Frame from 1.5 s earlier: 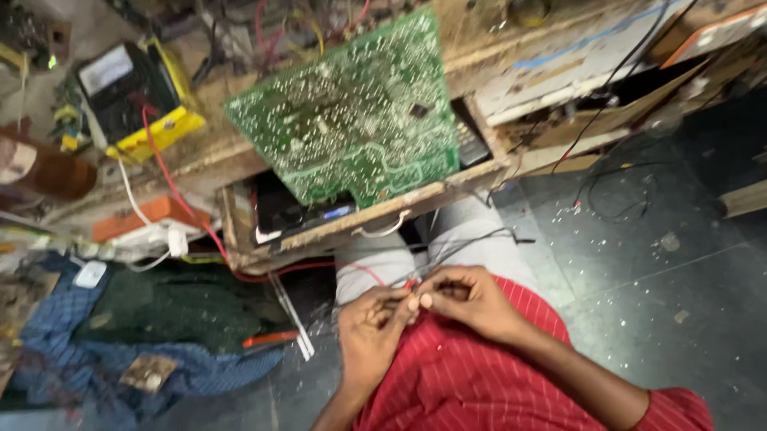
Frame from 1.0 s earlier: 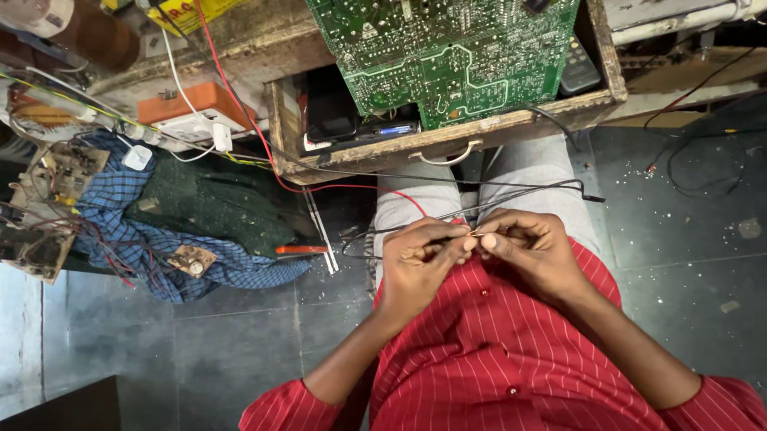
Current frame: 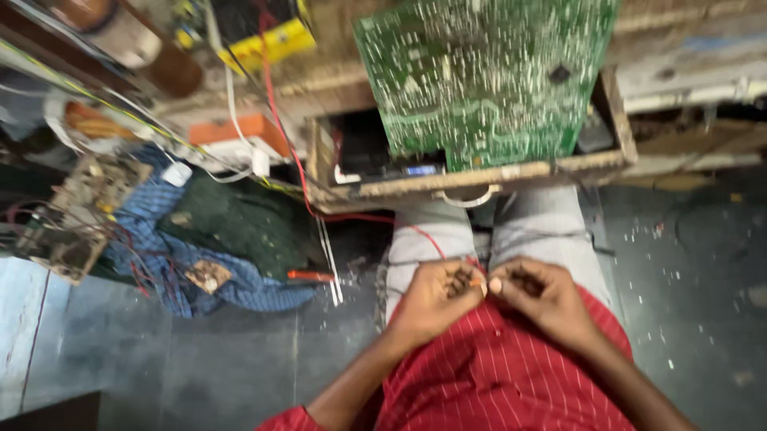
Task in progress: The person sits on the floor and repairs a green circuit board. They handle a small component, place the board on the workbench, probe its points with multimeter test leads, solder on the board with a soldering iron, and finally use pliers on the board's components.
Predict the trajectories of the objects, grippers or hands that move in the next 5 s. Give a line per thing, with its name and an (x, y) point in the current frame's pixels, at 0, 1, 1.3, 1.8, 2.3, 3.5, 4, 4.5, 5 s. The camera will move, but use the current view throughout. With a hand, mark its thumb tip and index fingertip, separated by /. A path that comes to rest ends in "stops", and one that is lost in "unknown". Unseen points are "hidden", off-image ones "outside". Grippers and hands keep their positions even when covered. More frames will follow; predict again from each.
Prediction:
green circuit board: (485, 74) (485, 74) (485, 74) (498, 74) (491, 76) (491, 96) (531, 120) (507, 112) (479, 101)
small orange capacitor: (489, 285) (498, 258) (520, 237) (505, 256) (543, 242) hidden hidden hidden hidden
left hand: (483, 291)/(484, 290) (503, 273)/(503, 253) (490, 129)/(473, 86) (459, 20)/outside outside (376, 127)/(356, 100) (372, 151)/(360, 139) (402, 162)/(394, 153) (451, 206)/(438, 181)
right hand: (498, 286)/(492, 280) (519, 257)/(515, 250) (541, 238)/(535, 237) (522, 253)/(516, 253) (558, 236)/(551, 232) (613, 95)/(605, 94) (674, 116)/(662, 99) (622, 129)/(615, 103) (698, 125)/(715, 123)

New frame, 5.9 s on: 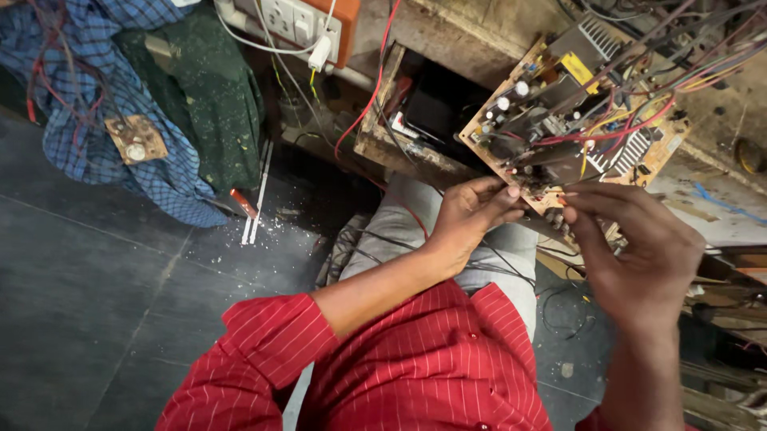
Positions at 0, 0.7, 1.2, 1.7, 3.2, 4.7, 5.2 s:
small orange capacitor: (562, 200) (537, 179) stops
right hand: (571, 205)/(574, 195) (544, 186)/(558, 173) (544, 187)/(560, 175) (538, 185)/(551, 173) (536, 183)/(550, 172) (539, 175)/(555, 166) (539, 180)/(557, 170)

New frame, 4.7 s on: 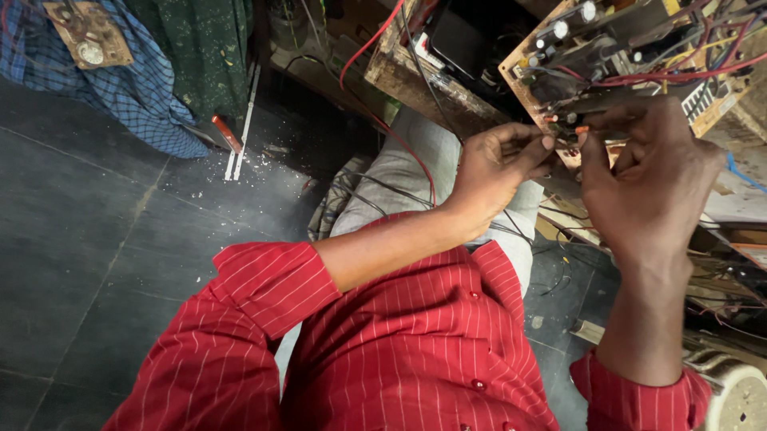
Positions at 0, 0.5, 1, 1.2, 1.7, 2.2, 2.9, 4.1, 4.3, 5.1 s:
green circuit board: (632, 60) (631, 64) (628, 70) (628, 70) (630, 71) (629, 70) (632, 70) (649, 97) (648, 102) outside
left hand: (547, 142)/(552, 139) (546, 143)/(551, 143) (545, 144)/(552, 142) (542, 144)/(551, 142) (546, 145)/(553, 142) (546, 145)/(554, 143) (546, 144)/(555, 143) (493, 124)/(530, 53) (504, 108)/(546, 41) (631, 158)/(732, 81)
right hand: (590, 133)/(614, 123) (589, 139)/(615, 128) (591, 145)/(599, 139) (594, 154)/(603, 145) (589, 146)/(601, 147) (595, 140)/(603, 138) (595, 141)/(605, 131) (614, 233)/(696, 212) (548, 223)/(663, 197) outside

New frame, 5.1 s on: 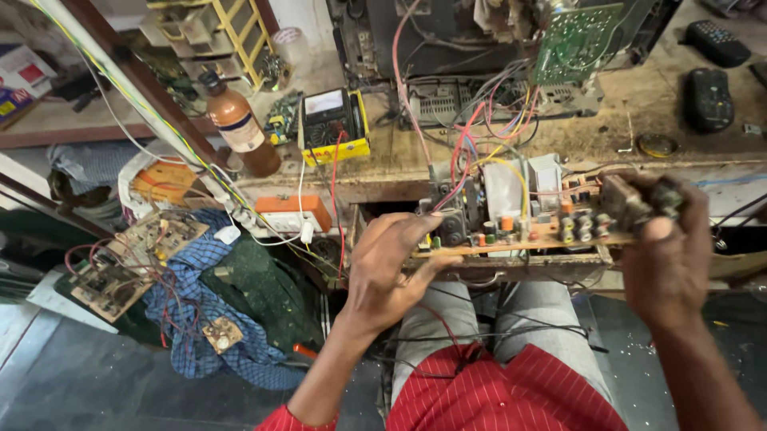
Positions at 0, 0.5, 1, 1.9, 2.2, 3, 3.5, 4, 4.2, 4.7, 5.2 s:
green circuit board: (527, 221) (514, 219) (502, 198) (498, 195) stops
left hand: (449, 262)/(435, 220) (459, 220)/(442, 180) (450, 160)/(439, 146) (484, 140)/(480, 145) (481, 140)/(483, 143) (485, 139)/(484, 147) (485, 138)/(482, 146) (487, 134)/(485, 141) (488, 132)/(481, 139) (486, 136)/(477, 142) (482, 139)/(480, 142)
right hand: (664, 226)/(656, 184) (617, 176)/(592, 178) (591, 128)/(582, 133) (580, 125)/(565, 139) (582, 125)/(572, 133) (539, 166)/(539, 153) (494, 187)/(489, 153) stops

